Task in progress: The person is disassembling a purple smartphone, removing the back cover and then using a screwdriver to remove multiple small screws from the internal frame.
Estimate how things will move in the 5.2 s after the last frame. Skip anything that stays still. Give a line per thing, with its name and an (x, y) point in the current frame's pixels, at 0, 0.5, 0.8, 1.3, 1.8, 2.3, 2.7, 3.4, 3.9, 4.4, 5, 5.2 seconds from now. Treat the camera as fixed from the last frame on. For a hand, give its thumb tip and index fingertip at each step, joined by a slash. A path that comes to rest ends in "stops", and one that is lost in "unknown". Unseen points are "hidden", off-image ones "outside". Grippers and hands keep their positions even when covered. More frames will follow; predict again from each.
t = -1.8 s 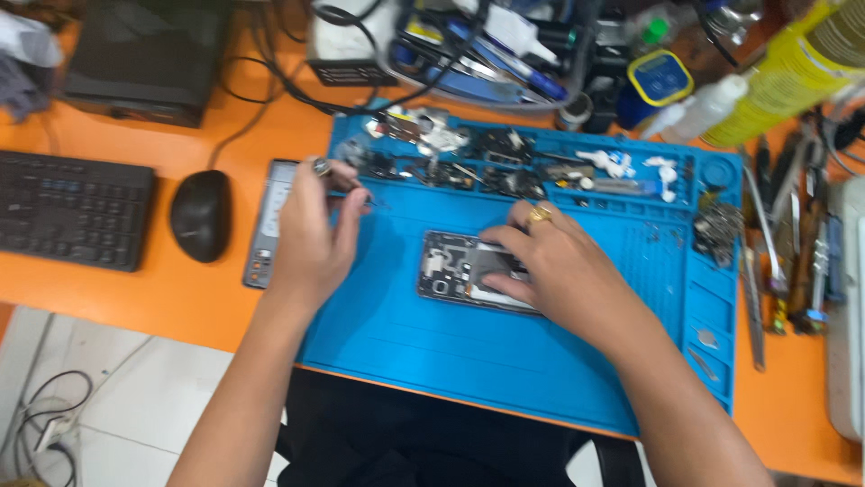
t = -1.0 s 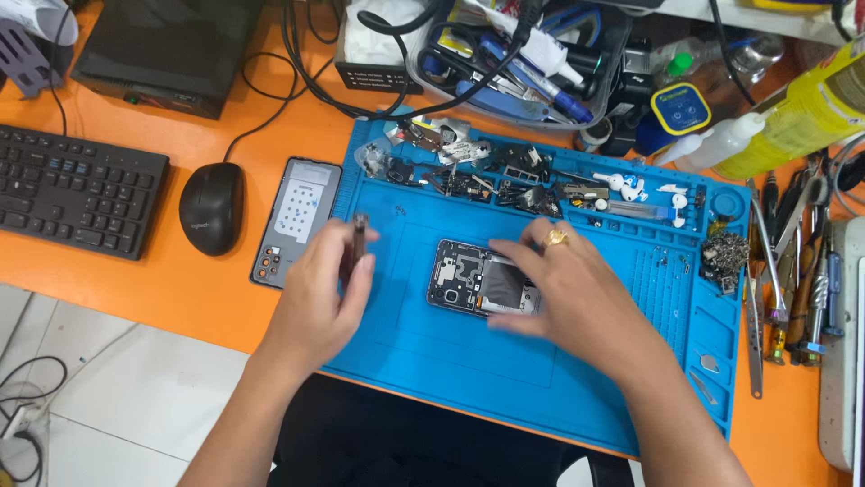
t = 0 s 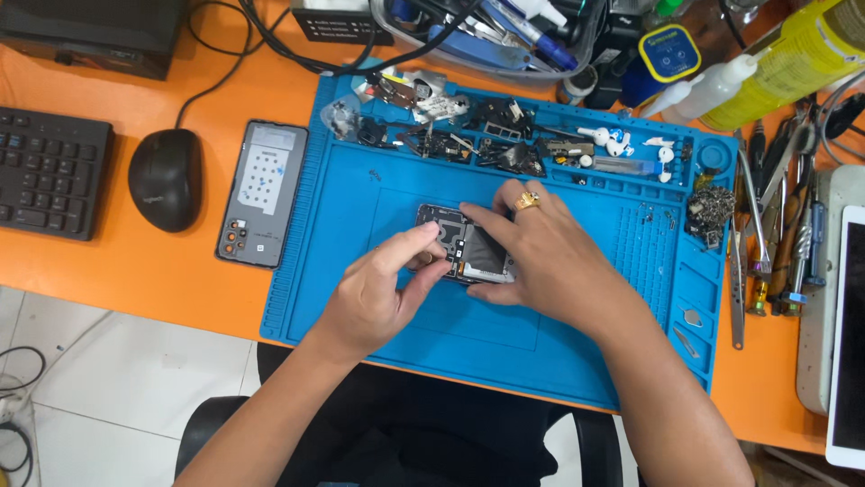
small brown precision screwdriver: (430, 252) (450, 256) (449, 255) (447, 251) hidden hidden hidden hidden hidden hidden (317, 167) (340, 148)
left hand: (447, 267)/(438, 231) (459, 271)/(460, 242) (460, 266)/(458, 236) (458, 267)/(458, 239) (460, 285)/(497, 277) (463, 284)/(480, 253) (467, 282)/(487, 248) (457, 278)/(480, 241) (443, 287)/(468, 246) (447, 290)/(458, 246) (353, 184)/(347, 167) (358, 160)/(355, 151)

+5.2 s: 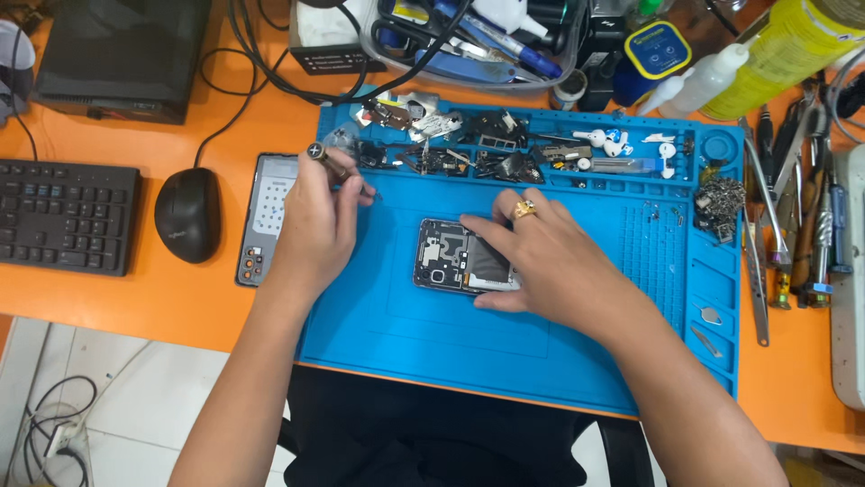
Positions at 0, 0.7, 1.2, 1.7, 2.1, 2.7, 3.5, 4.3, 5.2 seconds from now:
small brown precision screwdriver: (339, 170) (367, 230) (369, 229) (397, 250) (402, 247) (408, 251) hidden (405, 254) (332, 217)
left hand: (357, 181)/(353, 173) (385, 252)/(357, 200) (388, 247)/(353, 202) (412, 273)/(397, 228) (417, 275)/(395, 230) (414, 268)/(415, 233) (414, 271)/(416, 245) (408, 266)/(411, 246) (360, 233)/(335, 193)
right hand: (480, 312)/(475, 235) (483, 314)/(466, 223) stops

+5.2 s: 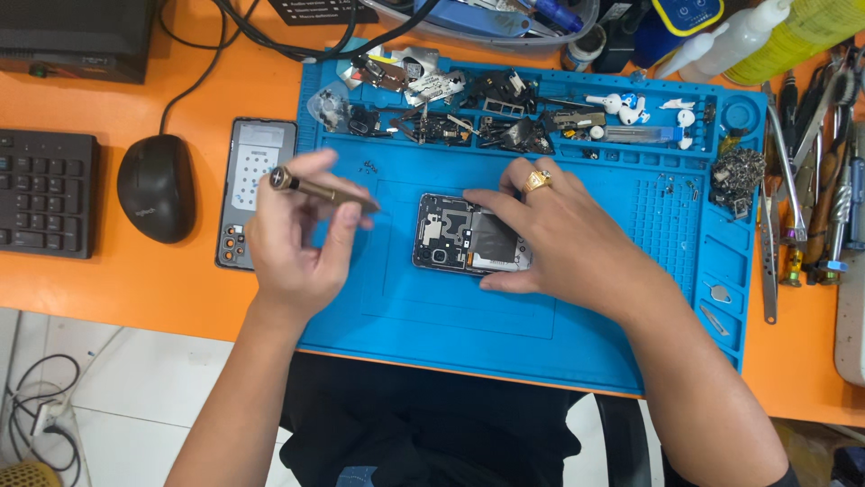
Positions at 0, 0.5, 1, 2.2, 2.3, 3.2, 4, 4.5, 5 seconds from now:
small brown precision screwdriver: (324, 192) (383, 234) (392, 240) (403, 228) (420, 238) (450, 272) (328, 209) (424, 252) (443, 274)
left hand: (357, 210)/(327, 165) (400, 253)/(372, 211) (405, 259)/(382, 221) (394, 242)/(405, 232) (410, 255)/(410, 246) (411, 248)/(421, 264) (359, 233)/(364, 228) (406, 253)/(406, 254) (396, 248)/(415, 261)

